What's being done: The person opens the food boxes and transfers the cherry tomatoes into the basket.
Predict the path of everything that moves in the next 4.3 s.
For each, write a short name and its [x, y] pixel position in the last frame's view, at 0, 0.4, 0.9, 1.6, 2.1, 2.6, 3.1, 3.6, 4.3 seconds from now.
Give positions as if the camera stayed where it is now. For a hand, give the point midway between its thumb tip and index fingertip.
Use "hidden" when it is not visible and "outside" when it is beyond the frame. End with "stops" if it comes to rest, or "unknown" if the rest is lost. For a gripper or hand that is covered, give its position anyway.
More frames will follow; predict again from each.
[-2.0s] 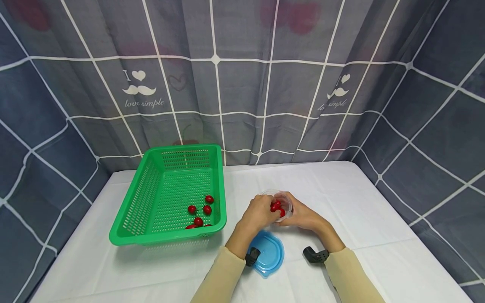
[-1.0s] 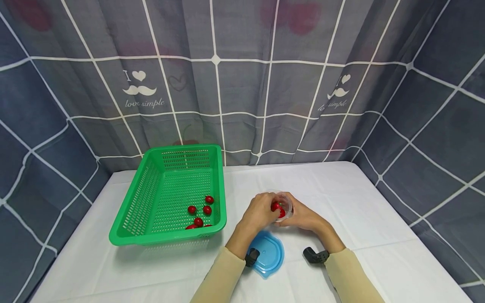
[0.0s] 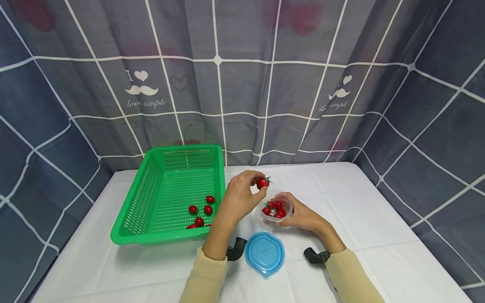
red cherry tomato: [262, 183] [255, 179] [238, 173] [209, 171] [171, 199] stops
left hand: [264, 185] [256, 181] [237, 175] [206, 171] [203, 171] [212, 172] [234, 175] [259, 186] [276, 202]

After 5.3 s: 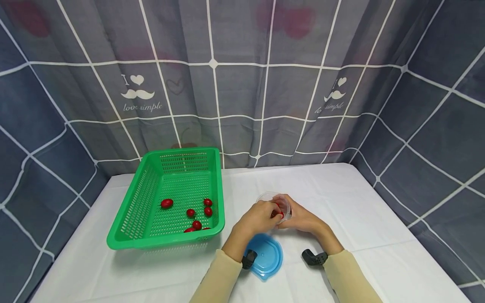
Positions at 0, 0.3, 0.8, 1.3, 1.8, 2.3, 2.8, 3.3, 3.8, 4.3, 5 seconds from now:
red cherry tomato: hidden hidden hidden [274, 205] [267, 196] [253, 188] [240, 183] [225, 179] [211, 178] [191, 227] [191, 227]
left hand: [279, 221] [280, 221] [280, 218] [280, 208] [272, 199] [258, 191] [244, 185] [228, 181] [214, 179] [212, 179] [223, 180]

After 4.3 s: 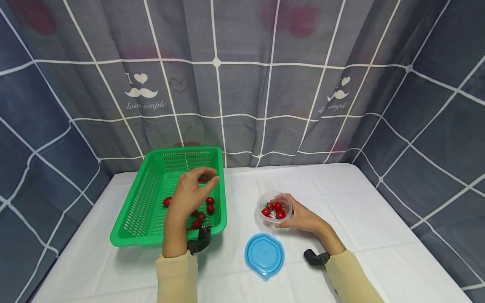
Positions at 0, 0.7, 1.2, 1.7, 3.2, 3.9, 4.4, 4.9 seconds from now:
left hand: [215, 178] [226, 179] [247, 184] [268, 196] [280, 216] [281, 215] [284, 211] [285, 211]

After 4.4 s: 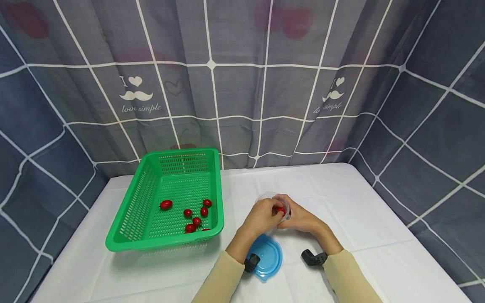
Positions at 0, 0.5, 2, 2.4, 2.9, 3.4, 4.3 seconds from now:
red cherry tomato: [280, 211] [281, 209] [276, 195] [267, 184] [250, 178] [181, 292] [181, 292]
left hand: [281, 212] [282, 211] [274, 196] [264, 185] [247, 179] [244, 183] [232, 182]

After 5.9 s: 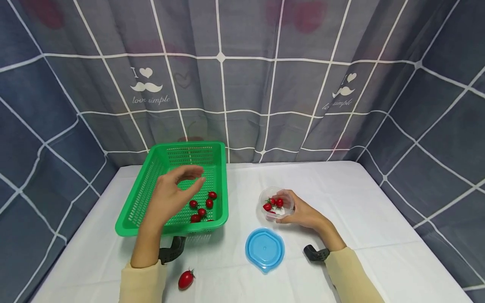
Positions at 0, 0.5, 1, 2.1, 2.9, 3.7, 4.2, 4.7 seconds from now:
red cherry tomato: [186, 279] [186, 279] [186, 279] [186, 279] [192, 276] [187, 244] [183, 206] [190, 190]
left hand: [199, 177] [203, 204] [199, 234] [186, 278] [189, 284] [187, 249] [182, 211] [188, 193]

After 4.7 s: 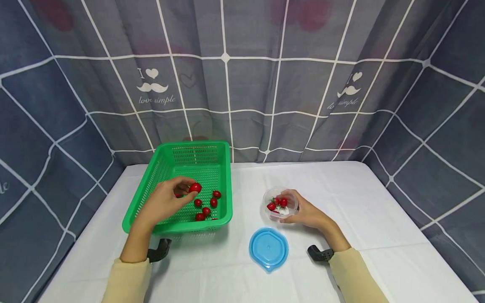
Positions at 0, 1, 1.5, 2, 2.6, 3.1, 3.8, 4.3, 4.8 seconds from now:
red cherry tomato: [195, 189] [205, 207] stops
left hand: [192, 192] [195, 188] [207, 183] [229, 180] [256, 182] [270, 184] [285, 197] [284, 202] [286, 206]

